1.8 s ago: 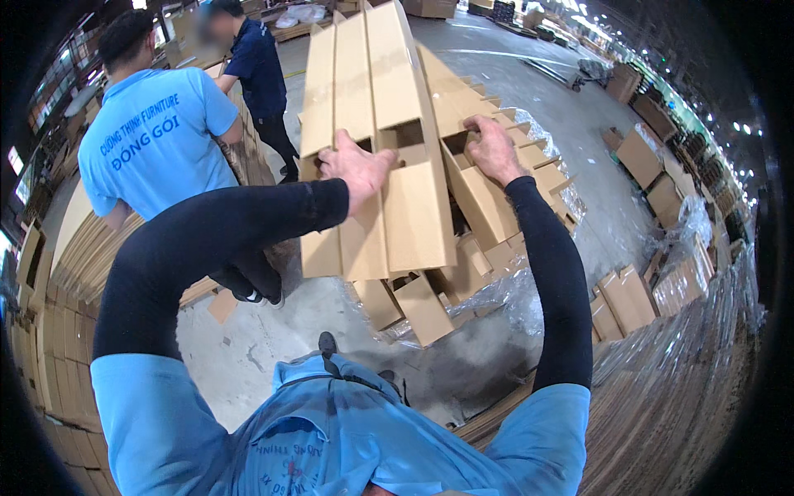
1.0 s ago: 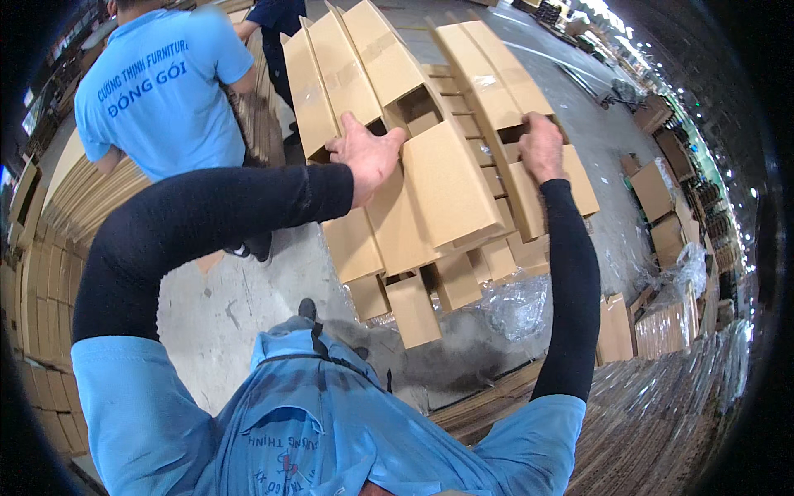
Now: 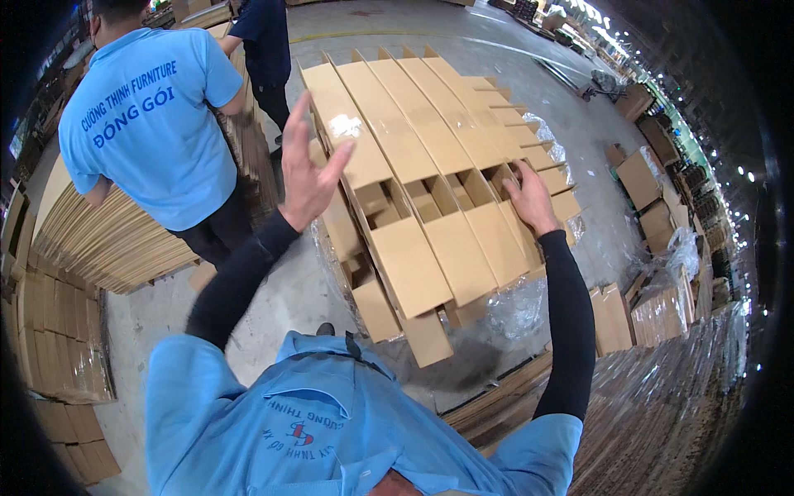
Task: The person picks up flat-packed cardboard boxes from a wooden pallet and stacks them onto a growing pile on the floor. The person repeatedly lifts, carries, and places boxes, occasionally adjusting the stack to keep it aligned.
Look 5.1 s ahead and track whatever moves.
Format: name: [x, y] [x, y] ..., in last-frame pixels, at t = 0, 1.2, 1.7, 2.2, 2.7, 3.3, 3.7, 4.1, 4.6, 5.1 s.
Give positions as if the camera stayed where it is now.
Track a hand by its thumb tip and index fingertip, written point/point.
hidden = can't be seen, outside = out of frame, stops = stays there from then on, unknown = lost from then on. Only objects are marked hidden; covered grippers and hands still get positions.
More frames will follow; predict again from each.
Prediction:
bunch of two long cardboard sleeves: [490, 167] [496, 161] [503, 158] stops
single long cardboard sleeve: [345, 242] [345, 242] [345, 242] [345, 242] [345, 242] [345, 242] [352, 231] [326, 266] [342, 291] [602, 169]
left hand: [356, 152]/[328, 109] [398, 191]/[375, 159] [296, 283]/[280, 267] [258, 380]/[244, 377] [243, 406]/[233, 402] [217, 471]/[219, 475] [242, 472]/[239, 472] [178, 431]/[170, 430] [233, 405]/[221, 395] [275, 264]/[267, 242]
right hand: [507, 181]/[513, 161] [518, 176]/[525, 166] [588, 196]/[597, 182] [618, 302]/[629, 289] [213, 390]/[207, 374] [269, 343]/[274, 324] [386, 277]/[397, 263] [360, 314]/[367, 309] [403, 368]/[420, 373] [599, 191]/[610, 184]

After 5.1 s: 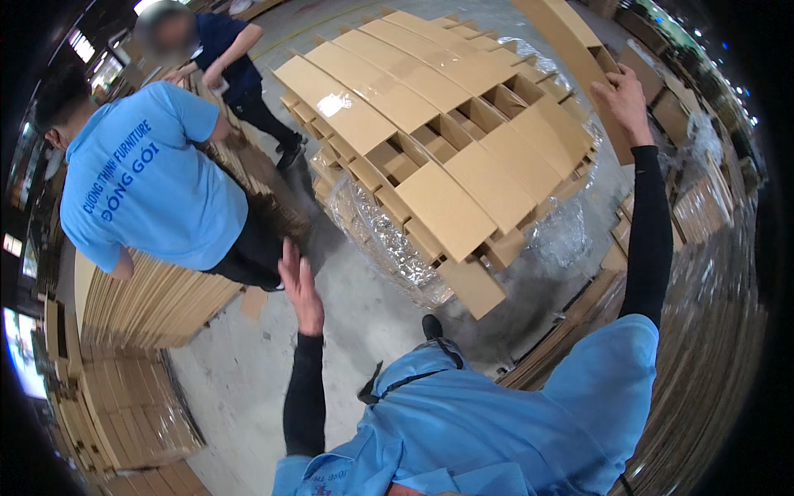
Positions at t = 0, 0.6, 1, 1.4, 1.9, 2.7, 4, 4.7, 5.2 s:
bunch of three long cardboard sleeves: [407, 128] [418, 127] [409, 130] [411, 131] [404, 91] stops
single long cardboard sleeve: [589, 60] [536, 62] [516, 75] [519, 73] [513, 57] stops
left hand: [301, 263]/[288, 245] [345, 156]/[343, 145] [364, 156]/[347, 142] [373, 160]/[342, 138] [339, 257]/[312, 243] [391, 473]/[392, 479] [338, 481]/[334, 482] [287, 338]/[286, 336] [334, 199]/[341, 200]
right hand: [598, 85]/[606, 75] [555, 81]/[558, 79] [547, 97]/[542, 83] [557, 100]/[549, 79] [593, 59]/[589, 37] [352, 483]/[339, 483] [402, 402]/[410, 392] [360, 319]/[367, 311] [399, 209]/[394, 209]

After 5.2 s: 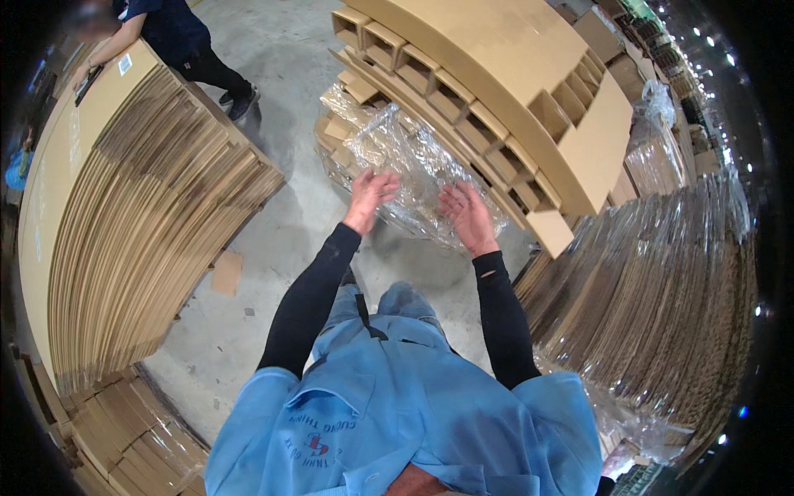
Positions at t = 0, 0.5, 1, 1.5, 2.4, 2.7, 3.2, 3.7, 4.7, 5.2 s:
long cardboard sleeve with notch: [457, 151] [431, 134] [437, 140] [443, 139] [443, 139] [445, 135] [458, 140] [448, 141] stops
left hand: [386, 172]/[382, 171] [405, 107]/[407, 112] [423, 120]/[417, 121] [435, 119]/[409, 127] [433, 131]/[420, 129] [432, 127]/[418, 126] [396, 95]/[380, 90] [411, 101]/[394, 92] [342, 218]/[323, 213] [304, 333]/[303, 341]
right hand: [470, 187]/[454, 184] [486, 160]/[471, 151] [475, 174]/[459, 171] [478, 170]/[465, 164] [491, 192]/[481, 192] [499, 205]/[487, 200] [579, 252]/[564, 238] [527, 238]/[535, 231] [441, 267]/[439, 270] [438, 262]/[442, 264]

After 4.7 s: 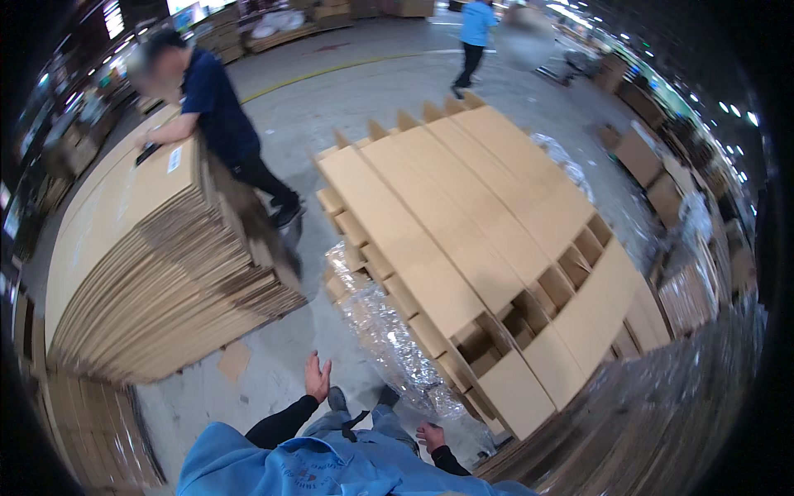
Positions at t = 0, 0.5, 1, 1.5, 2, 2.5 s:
left hand: [328, 362]/[315, 352] [277, 437]/[276, 442] outside outside outside outside
right hand: [421, 421]/[421, 423] [424, 415]/[428, 417] [281, 423]/[287, 416] [207, 456]/[209, 454] outside outside

